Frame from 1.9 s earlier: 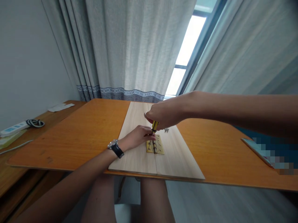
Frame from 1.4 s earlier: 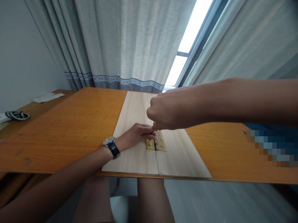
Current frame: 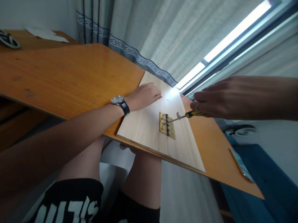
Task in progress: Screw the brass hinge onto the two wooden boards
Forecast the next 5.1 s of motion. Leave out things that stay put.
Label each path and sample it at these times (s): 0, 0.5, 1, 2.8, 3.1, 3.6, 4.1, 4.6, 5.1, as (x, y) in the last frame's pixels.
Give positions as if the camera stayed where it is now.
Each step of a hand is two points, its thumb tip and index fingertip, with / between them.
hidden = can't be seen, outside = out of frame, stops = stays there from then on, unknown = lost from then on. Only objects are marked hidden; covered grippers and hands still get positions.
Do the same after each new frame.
yellow and black screwdriver: (190, 114) (183, 112) (186, 117) (180, 113) (199, 110) (199, 108) (190, 111) stops
small metal screw: hidden hidden hidden hidden hidden hidden (181, 116) (180, 115) (177, 111)
left hand: (161, 97)/(157, 102) (155, 102)/(153, 102) (153, 94)/(153, 98) (144, 95)/(145, 96) (145, 94)/(146, 95) (169, 112)/(169, 113) (183, 118)/(180, 117) (181, 116)/(179, 116) (176, 114)/(176, 111)
right hand: (193, 115)/(195, 112) (175, 111)/(187, 100) (185, 111)/(193, 115) (181, 67)/(184, 88) (193, 115)/(202, 113) (199, 109)/(193, 109) (190, 112)/(186, 112) (188, 114)/(185, 113) (188, 114)/(184, 114)

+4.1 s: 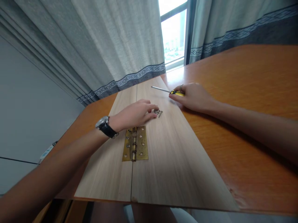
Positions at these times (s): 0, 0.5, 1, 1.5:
left hand: (158, 115)/(160, 112) (158, 111)/(158, 113) (156, 111)/(155, 108) (154, 113)/(155, 111)

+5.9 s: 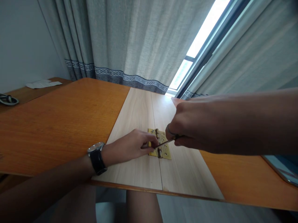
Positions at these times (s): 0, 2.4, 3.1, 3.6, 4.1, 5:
left hand: (153, 149)/(158, 151) (165, 149)/(167, 152) (165, 149)/(166, 155) (163, 148)/(165, 157) (161, 150)/(165, 160) (163, 152)/(167, 154)

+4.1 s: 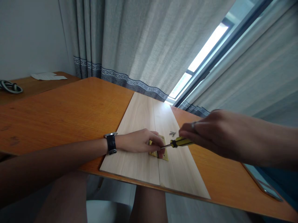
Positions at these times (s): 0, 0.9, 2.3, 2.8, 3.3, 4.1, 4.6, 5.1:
yellow and black screwdriver: (176, 139) (177, 142) (178, 144) (172, 141) (173, 140) (172, 139) (183, 130) (195, 120)
left hand: (163, 149)/(166, 159) (164, 152)/(167, 154) (167, 153)/(168, 156) (165, 151)/(166, 159) (165, 152)/(168, 157) (166, 149)/(166, 158) (164, 154)/(164, 159) (153, 132)/(157, 132)

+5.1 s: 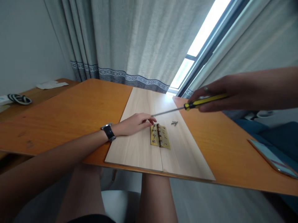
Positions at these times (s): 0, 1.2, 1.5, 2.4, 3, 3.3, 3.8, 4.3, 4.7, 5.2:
yellow and black screwdriver: (190, 106) (182, 113) (182, 112) (179, 116) (182, 113) (182, 113) (179, 114) (174, 117) stops
small metal screw: hidden (176, 122) (166, 126) (164, 128) (164, 129) (164, 128) stops
left hand: (153, 124)/(157, 123) (178, 123)/(175, 121) (167, 125)/(167, 126) (164, 128)/(165, 129) (164, 127)/(165, 128) (165, 127)/(165, 128) (164, 126)/(165, 128) stops
right hand: (195, 110)/(194, 106) (184, 116)/(181, 114) (183, 115)/(179, 113) (181, 120)/(176, 118) (182, 116)/(180, 120) (182, 116)/(178, 118) (179, 117)/(176, 116) (175, 120)/(173, 116) stops

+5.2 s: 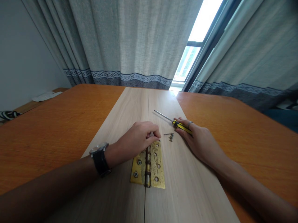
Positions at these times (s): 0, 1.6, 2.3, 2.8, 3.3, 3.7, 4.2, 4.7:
yellow and black screwdriver: (175, 123) (174, 98) (161, 90) (161, 89) stops
brass hinge: (148, 164) (148, 164) (148, 158) (148, 154) (149, 149) stops
light wooden board: (125, 144) (125, 144) (125, 138) (124, 134) (127, 133) stops
light wooden board: (175, 144) (175, 144) (174, 144) (173, 142) (172, 137) stops
small metal screw: (139, 162) hidden hidden (140, 153) (141, 149) stops
small metal screw: (136, 175) hidden hidden (137, 164) (138, 159) stops
small metal screw: (159, 140) hidden hidden (159, 193) (148, 189) (152, 116) (154, 126) (155, 128)
left hand: (156, 139)/(158, 142) (166, 177)/(173, 191) unknown
right hand: (177, 128)/(174, 121) (174, 104)/(173, 104) (162, 92)/(163, 91) (160, 91)/(162, 90) stops

